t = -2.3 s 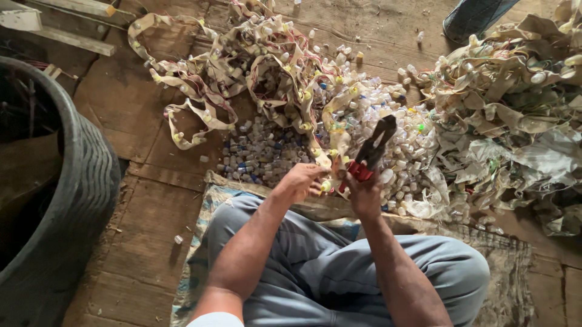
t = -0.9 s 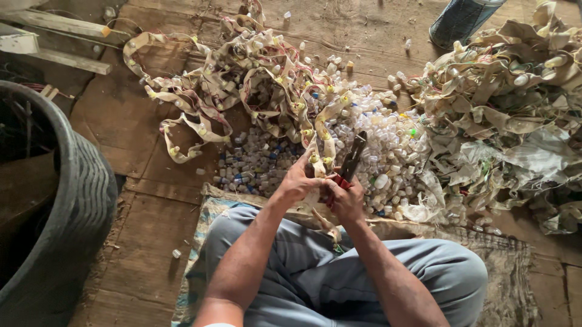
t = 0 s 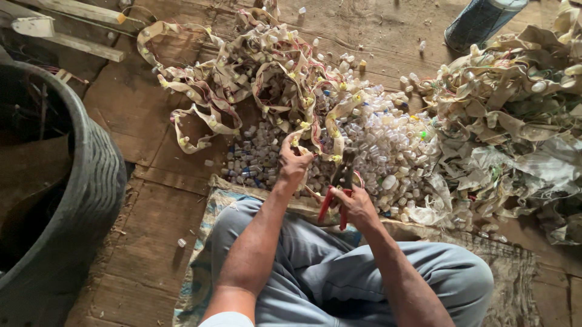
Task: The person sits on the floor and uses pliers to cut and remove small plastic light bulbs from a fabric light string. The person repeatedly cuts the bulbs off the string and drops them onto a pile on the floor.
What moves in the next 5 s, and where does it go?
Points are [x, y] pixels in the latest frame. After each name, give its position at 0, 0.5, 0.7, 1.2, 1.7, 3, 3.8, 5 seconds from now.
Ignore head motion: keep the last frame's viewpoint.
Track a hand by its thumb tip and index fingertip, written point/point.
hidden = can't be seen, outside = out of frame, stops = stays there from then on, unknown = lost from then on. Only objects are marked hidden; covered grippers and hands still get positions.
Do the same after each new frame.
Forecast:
red-handled pliers: [340, 183] [327, 188] [327, 188] [326, 182] [332, 184] [358, 158] [334, 185] [327, 182]
beige fabric light string: [306, 127] [307, 126] [308, 125] [310, 123] [311, 125] [322, 136] [310, 123] [314, 126]
left hand: [311, 153]/[301, 133] [311, 155]/[304, 130] [312, 155]/[302, 128] [312, 155]/[304, 127] [306, 154]/[299, 135] [328, 168]/[325, 161] [307, 148]/[299, 145] [316, 154]/[308, 147]
right hand: [334, 190]/[331, 196] [326, 205]/[323, 202] [324, 204]/[324, 204] [322, 190]/[323, 202] [326, 191]/[326, 192] [340, 167]/[345, 161] [330, 191]/[328, 191] [317, 192]/[323, 203]

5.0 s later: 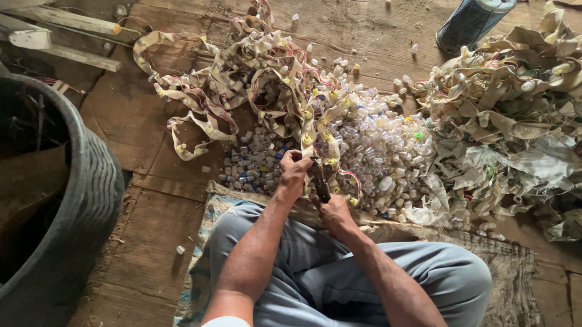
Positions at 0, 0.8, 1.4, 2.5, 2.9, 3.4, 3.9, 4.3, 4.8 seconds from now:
red-handled pliers: [321, 186] [332, 189] [347, 166] [344, 177] [327, 198] [318, 200] [319, 194] stops
beige fabric light string: [307, 132] [306, 133] [323, 140] [314, 135] [310, 134] [307, 132] [310, 133] stops
left hand: [310, 159]/[302, 152] [300, 153]/[296, 152] [327, 184]/[324, 167] [316, 162]/[318, 160] [312, 157]/[314, 153] [305, 153]/[303, 146] [309, 155]/[309, 150] stops
right hand: [312, 196]/[318, 207] [325, 187]/[320, 188] [334, 170]/[338, 161] [335, 181]/[335, 180] [321, 198]/[320, 200] [319, 221]/[317, 219] [315, 213]/[315, 207] [315, 214]/[314, 208] [322, 210]/[319, 204]

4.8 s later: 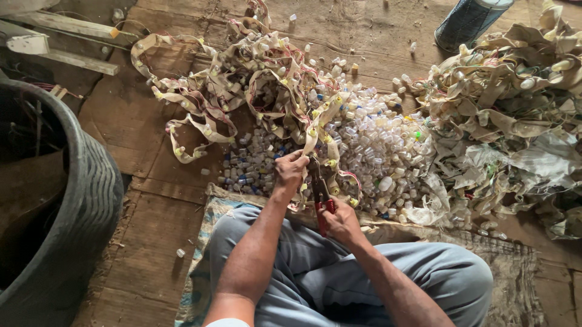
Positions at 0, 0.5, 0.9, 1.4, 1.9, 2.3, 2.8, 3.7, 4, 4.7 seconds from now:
red-handled pliers: [319, 193] [319, 193] [320, 187] [332, 185] [359, 156] [345, 163] [344, 167] [323, 200] [320, 196] [319, 199]
beige fabric light string: [312, 134] [313, 133] [315, 133] [314, 132] [330, 140] [326, 143] [325, 150] [309, 137] stops
left hand: [307, 158]/[310, 151] [307, 161]/[310, 152] [308, 159]/[311, 153] [299, 159]/[305, 152] [313, 186]/[320, 175] [320, 173]/[325, 172] [323, 174]/[318, 173] [305, 157]/[300, 157] [307, 157]/[303, 158] [307, 159]/[300, 162]
right hand: [322, 210]/[320, 205] [319, 214]/[317, 206] [314, 200]/[314, 207] [325, 194]/[325, 200] [342, 164]/[346, 165] [328, 182]/[334, 173] [330, 183]/[336, 178] [323, 215]/[320, 209] [318, 211]/[316, 206] [316, 215]/[316, 208]

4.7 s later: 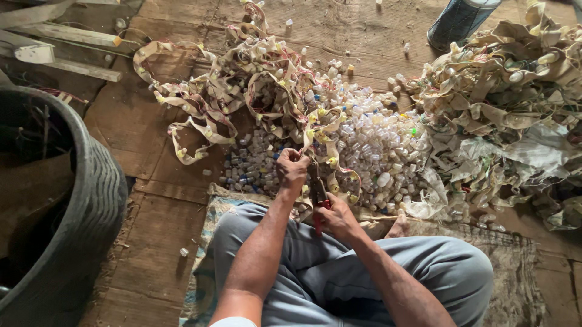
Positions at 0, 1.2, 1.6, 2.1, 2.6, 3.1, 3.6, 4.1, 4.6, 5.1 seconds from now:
red-handled pliers: [318, 193] [325, 195] [323, 189] [326, 188] [326, 187] [328, 195] [326, 186] [353, 163] [343, 163] [337, 175]
beige fabric light string: [309, 132] [312, 134] [312, 134] [315, 137] [315, 137] [308, 133] [305, 134] [330, 149] [317, 153] [315, 157]
left hand: [306, 156]/[299, 159] [310, 162]/[303, 161] [306, 160]/[302, 159] [305, 165]/[303, 162] [308, 167]/[304, 160] [299, 152]/[295, 150] [294, 157]/[292, 146] [314, 181]/[320, 173] [311, 170]/[319, 177] [318, 176]/[319, 178]
right hand: [316, 209]/[316, 203] [324, 210]/[324, 205] [329, 209]/[327, 187] [337, 209]/[331, 192] [333, 207]/[329, 194] [321, 193]/[320, 203] [325, 199]/[322, 197] [338, 167]/[339, 170] [331, 175]/[331, 171] [327, 180]/[328, 179]

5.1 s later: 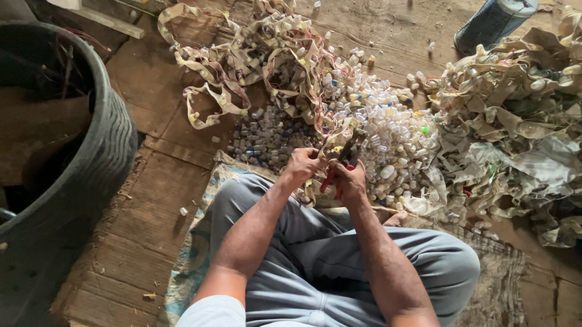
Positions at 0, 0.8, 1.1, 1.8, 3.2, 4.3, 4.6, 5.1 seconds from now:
red-handled pliers: [345, 159] [348, 171] [347, 174] [337, 173] [370, 155] [358, 162] [343, 172] [330, 180]
beige fabric light string: [326, 138] [326, 127] [324, 123] [325, 123] [345, 140] [329, 132] [324, 128] [323, 128]
left hand: [326, 158]/[326, 160] [323, 148]/[321, 148] [323, 143]/[320, 142] [326, 146]/[324, 146] [328, 164]/[337, 159] [326, 147]/[323, 144] [322, 143]/[317, 142] [320, 140]/[313, 138]
right hand: [334, 162]/[335, 162] [342, 176]/[341, 178] [347, 189]/[343, 187] [339, 192]/[337, 180] [351, 157]/[355, 156] [349, 160]/[349, 165] [337, 174]/[336, 175] [327, 194]/[324, 182]

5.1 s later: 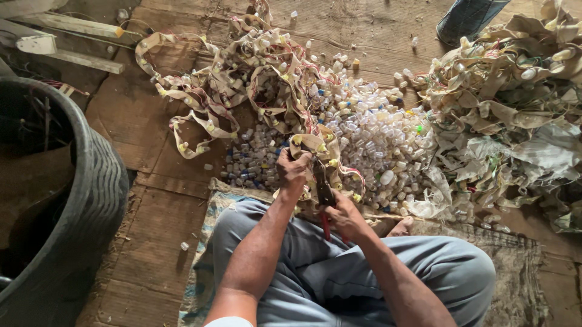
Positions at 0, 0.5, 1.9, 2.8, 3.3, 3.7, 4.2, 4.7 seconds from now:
red-handled pliers: [325, 193] [326, 192] [335, 184] [339, 181] [335, 191] [355, 177] [358, 166] [339, 135]
beige fabric light string: [311, 141] [315, 142] [317, 142] [314, 145] [302, 132] [304, 132] [302, 133] [306, 141]
left hand: [309, 153]/[302, 152] [315, 155]/[307, 154] [306, 151]/[310, 159] [302, 150]/[305, 147] [267, 137]/[271, 135] [275, 141]/[279, 139] [286, 140]/[285, 142] [309, 154]/[307, 156]
right hand: [323, 207]/[319, 195] [321, 204]/[318, 194] [330, 184]/[330, 189] [333, 198]/[321, 183] [329, 194]/[326, 195] [351, 174]/[343, 174] [338, 184]/[340, 173] [320, 157]/[323, 154]

